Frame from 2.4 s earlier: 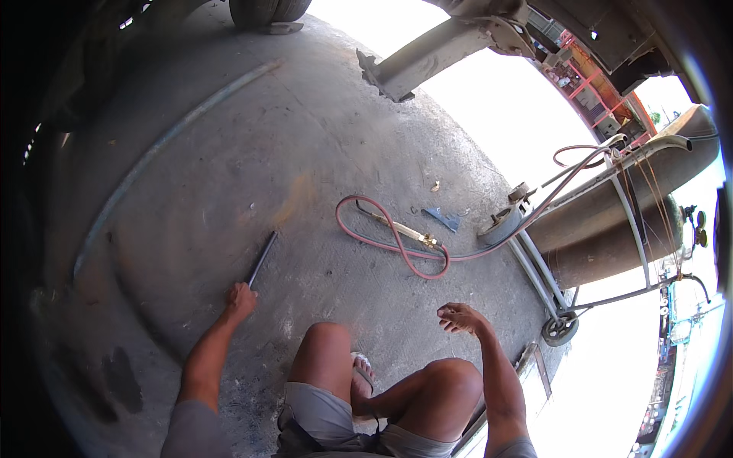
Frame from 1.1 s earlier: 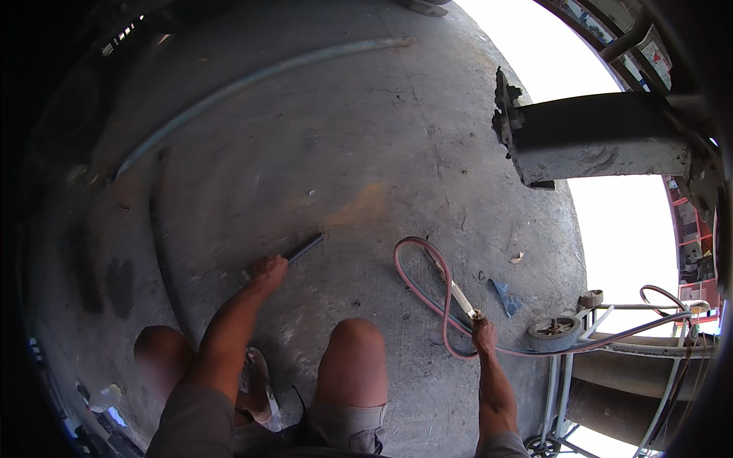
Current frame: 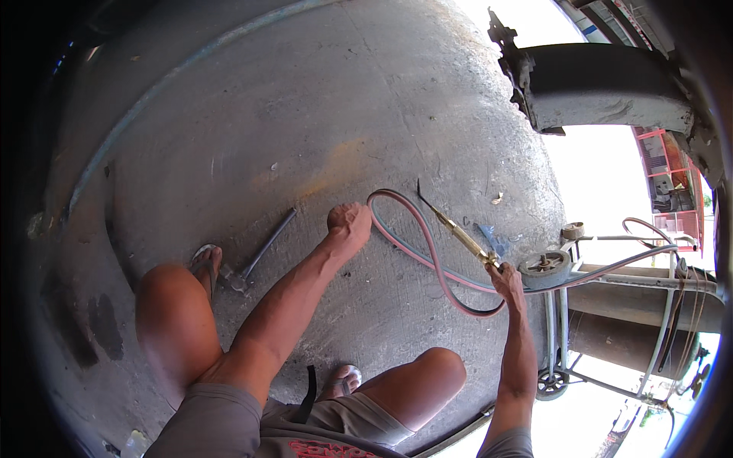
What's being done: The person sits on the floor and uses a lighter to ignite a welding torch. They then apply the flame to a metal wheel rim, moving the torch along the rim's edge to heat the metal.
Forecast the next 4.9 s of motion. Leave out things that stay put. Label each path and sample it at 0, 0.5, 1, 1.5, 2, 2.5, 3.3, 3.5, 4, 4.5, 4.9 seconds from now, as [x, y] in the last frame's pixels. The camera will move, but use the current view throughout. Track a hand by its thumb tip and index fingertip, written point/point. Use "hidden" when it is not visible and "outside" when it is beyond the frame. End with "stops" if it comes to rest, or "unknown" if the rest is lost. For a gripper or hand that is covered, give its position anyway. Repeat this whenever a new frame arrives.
brass welding torch with hose: [464, 238] [448, 231] [406, 190] [393, 156] [400, 185] [418, 174] [427, 186] [404, 178] [367, 124] stops
red lighter: hidden hidden hidden hidden hidden hidden [446, 156] [431, 159] [430, 137] [418, 124] [415, 130]
left hand: [355, 225]/[354, 227] [434, 225]/[423, 226] [434, 227]/[411, 243] [427, 225]/[419, 244] [413, 221]/[400, 232] [418, 185]/[396, 198] [448, 161]/[440, 169] [426, 160]/[422, 160] [426, 140]/[422, 136] [430, 128]/[408, 135] [426, 140]/[405, 133]
right hand: [487, 265]/[500, 273] [473, 271]/[466, 291] [414, 270]/[424, 273] [386, 259]/[397, 255] [366, 241]/[372, 241] [374, 205]/[372, 205] [367, 250]/[363, 258] [344, 267]/[344, 275] [313, 243]/[324, 249] [310, 228]/[318, 234] [307, 220]/[319, 227]

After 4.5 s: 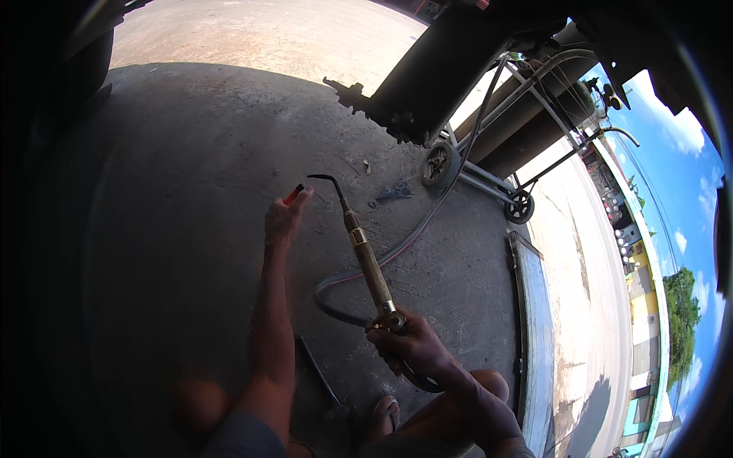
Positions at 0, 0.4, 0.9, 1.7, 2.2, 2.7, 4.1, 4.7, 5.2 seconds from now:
brass welding torch with hose: [366, 259] [363, 258] [353, 261] [353, 254] stops
red lighter: [293, 196] [290, 199] [273, 193] [293, 200] [277, 186] [269, 185] [277, 189] [270, 185] [266, 185]
left hand: [310, 191]/[291, 209] [309, 198]/[282, 207] [291, 184]/[267, 202] [313, 204]/[295, 211] [300, 180]/[269, 195] [287, 174]/[259, 191] [293, 188]/[270, 200] [288, 173]/[264, 195] [283, 174]/[274, 197]
right hand: [373, 334]/[374, 330] [367, 333]/[367, 327] [361, 339]/[362, 329] [361, 336]/[361, 326] [359, 340]/[361, 329] [356, 343]/[359, 328] [360, 344]/[367, 321] stops

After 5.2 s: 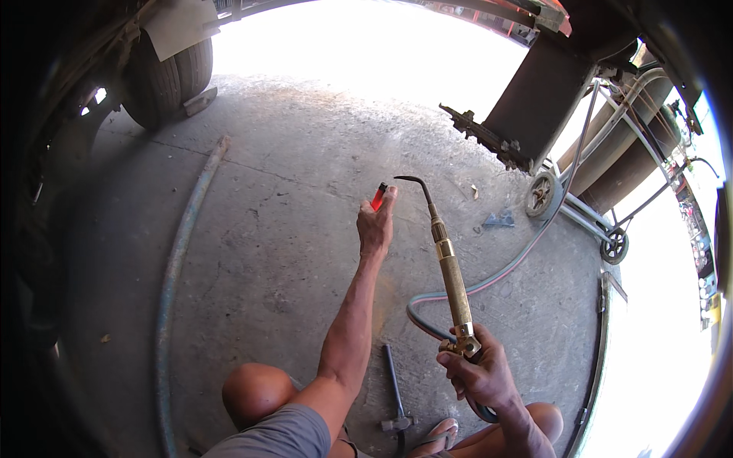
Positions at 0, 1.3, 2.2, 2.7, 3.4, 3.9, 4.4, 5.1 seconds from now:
brass welding torch with hose: [450, 273] [451, 274] [452, 273] [451, 273] [451, 271] [449, 257] [569, 192] [656, 182]
red lighter: [378, 198] [378, 194] [381, 195] [381, 195] [397, 218] [398, 227] [547, 218] [653, 233]
left hand: [395, 190]/[384, 210] [400, 188]/[368, 200] [404, 187]/[368, 198] [401, 187]/[375, 203] [417, 219]/[398, 232] [413, 218]/[411, 245] [594, 229]/[560, 210] [674, 240]/[651, 245]
right hand: [441, 357]/[451, 334] [443, 358]/[449, 346] [443, 357]/[450, 349] [445, 357]/[452, 348] [441, 356]/[448, 346] [441, 375]/[448, 355] [522, 346]/[533, 320] [580, 325]/[615, 298]

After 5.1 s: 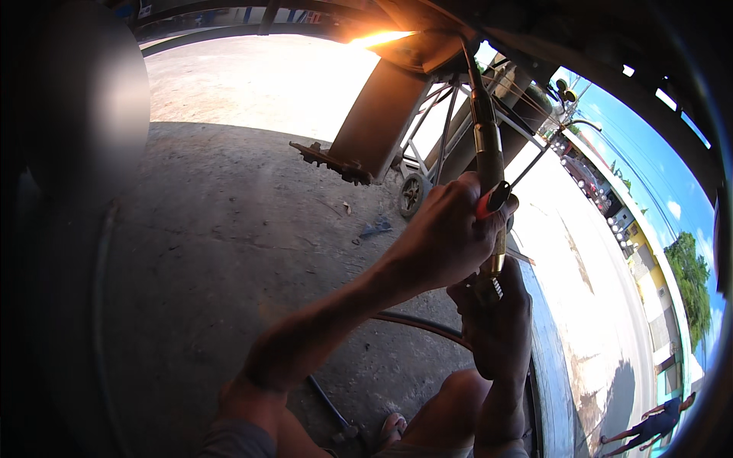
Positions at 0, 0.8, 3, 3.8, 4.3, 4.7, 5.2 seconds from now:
brass welding torch with hose: [489, 160] [467, 167] [443, 176] [439, 175] [440, 167] stops
red lighter: [491, 202] [426, 157] [400, 163] [398, 165] [397, 162] [404, 162] [411, 153]
left hand: [513, 201]/[496, 211] [477, 167]/[474, 181] [453, 173]/[443, 179] [449, 174]/[439, 189] [448, 168]/[447, 178] [455, 166]/[446, 181] [458, 162]/[447, 185]
right hand: [449, 293]/[478, 262] [431, 275]/[450, 261] [400, 271]/[416, 259] [394, 271]/[411, 260] [393, 267]/[412, 254] [391, 268]/[410, 251] [385, 272]/[415, 229]

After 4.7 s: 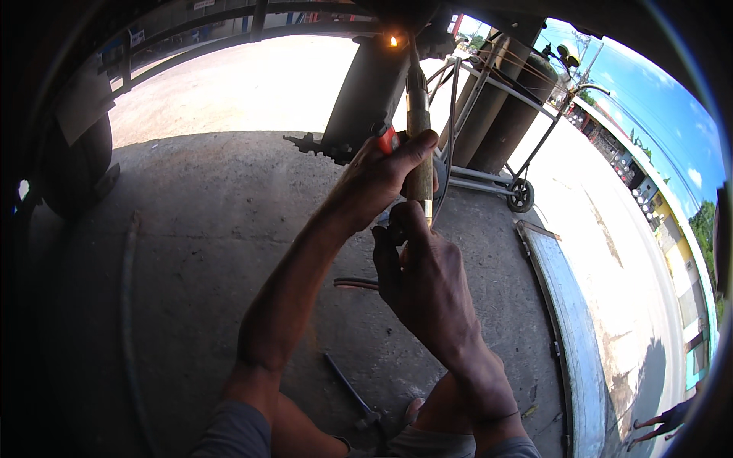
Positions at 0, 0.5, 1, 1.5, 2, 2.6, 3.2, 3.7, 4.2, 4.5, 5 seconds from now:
red lighter: [386, 139] [390, 129] [388, 129] [381, 138] [346, 166] [358, 203] [361, 205] [362, 205] [362, 205] [360, 204] [361, 159]
left hand: [434, 134]/[435, 152] [436, 129]/[434, 156] [436, 128]/[436, 154] [427, 129]/[440, 153] [385, 182]/[414, 186] [387, 240]/[409, 218] [386, 236]/[406, 208] [383, 236]/[398, 204] [380, 241]/[403, 207] [384, 236]/[413, 211] [410, 171]/[424, 162]
right hand: [382, 243]/[398, 224] [377, 247]/[400, 201] [383, 254]/[401, 208] stops

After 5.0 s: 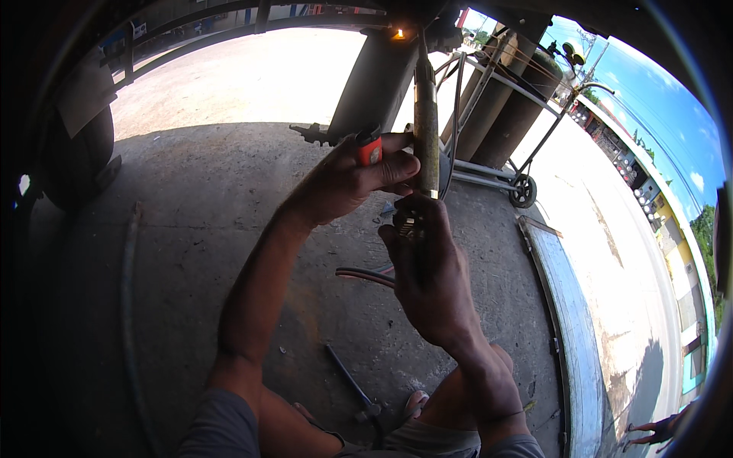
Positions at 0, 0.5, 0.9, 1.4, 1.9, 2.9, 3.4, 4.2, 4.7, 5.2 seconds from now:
red lighter: [369, 149] [393, 150] [364, 178] [389, 207] [366, 176] [381, 190] [383, 191] [384, 189] [358, 158] [403, 152]
left hand: [418, 162]/[431, 153] [434, 165]/[432, 162] [396, 204]/[417, 186] [406, 225]/[412, 216] [398, 203]/[410, 199] [399, 213]/[421, 208] [404, 217]/[419, 214] [399, 222]/[418, 212] [396, 183]/[416, 175] [439, 180]/[430, 185]

